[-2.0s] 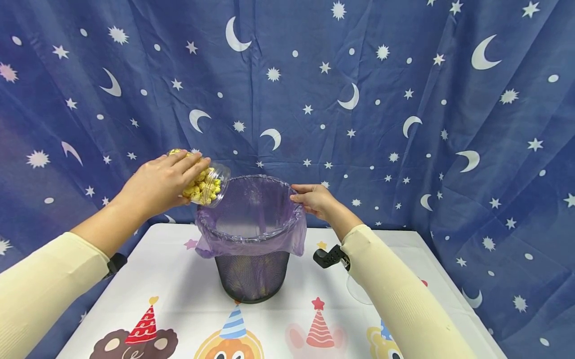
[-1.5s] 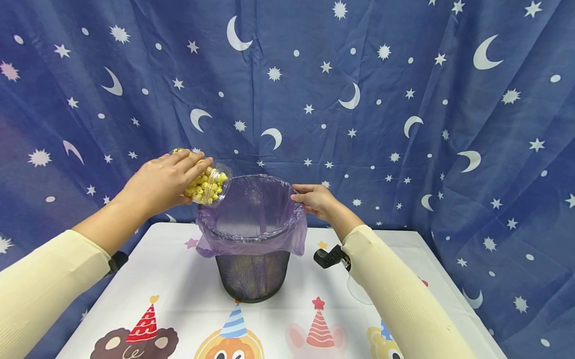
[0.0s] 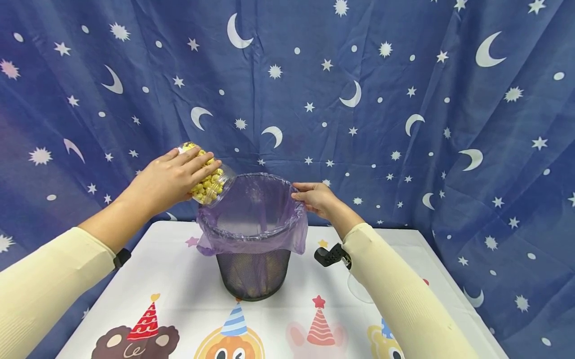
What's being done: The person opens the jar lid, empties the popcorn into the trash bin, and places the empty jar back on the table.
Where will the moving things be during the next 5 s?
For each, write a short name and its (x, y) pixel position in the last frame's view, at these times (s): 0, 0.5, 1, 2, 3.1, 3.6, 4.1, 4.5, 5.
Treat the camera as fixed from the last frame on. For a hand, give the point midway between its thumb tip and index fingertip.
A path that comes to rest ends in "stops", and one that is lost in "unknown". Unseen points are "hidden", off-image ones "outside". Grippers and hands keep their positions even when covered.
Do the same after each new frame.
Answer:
yellow popcorn: (205, 178) (205, 174) (207, 181) (253, 272) stops
left hand: (206, 179) (207, 176) (206, 174) (203, 176) (203, 170) (208, 174) (213, 176) (216, 186) (215, 187)

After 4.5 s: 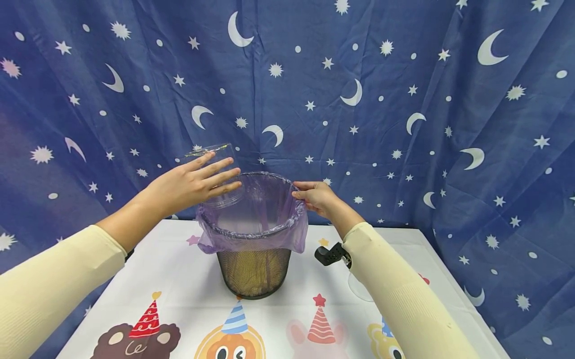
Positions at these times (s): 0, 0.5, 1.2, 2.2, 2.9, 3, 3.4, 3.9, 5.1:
clear plastic jar: (215, 176) (215, 177) (203, 179) (173, 200) (177, 238) (181, 242) (199, 268) (229, 297) (282, 329)
left hand: (217, 185) (216, 186) (196, 182) (164, 199) (170, 238) (173, 243) (192, 269) (219, 300) (271, 328)

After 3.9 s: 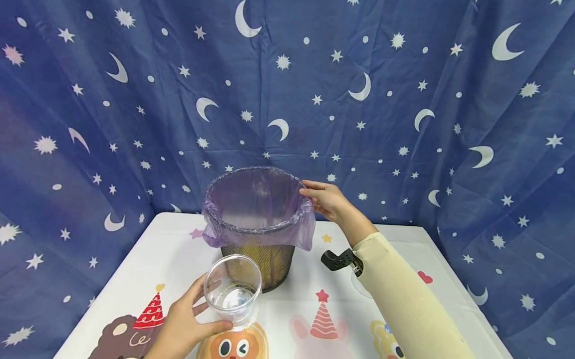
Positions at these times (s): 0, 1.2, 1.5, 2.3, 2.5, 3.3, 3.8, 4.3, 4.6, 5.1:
clear plastic jar: (234, 292) (286, 324) (290, 326) (292, 327) (292, 326) (291, 327) (292, 327) (292, 326) (294, 324) (319, 302)
left hand: (224, 295) (275, 324) (279, 325) (280, 324) (280, 326) (280, 325) (281, 325) (280, 324) (283, 322) (307, 300)
right hand: (300, 186) (300, 187) (300, 186) (300, 186) (301, 186) (327, 234) (316, 286) (302, 316) (304, 316) (328, 295)

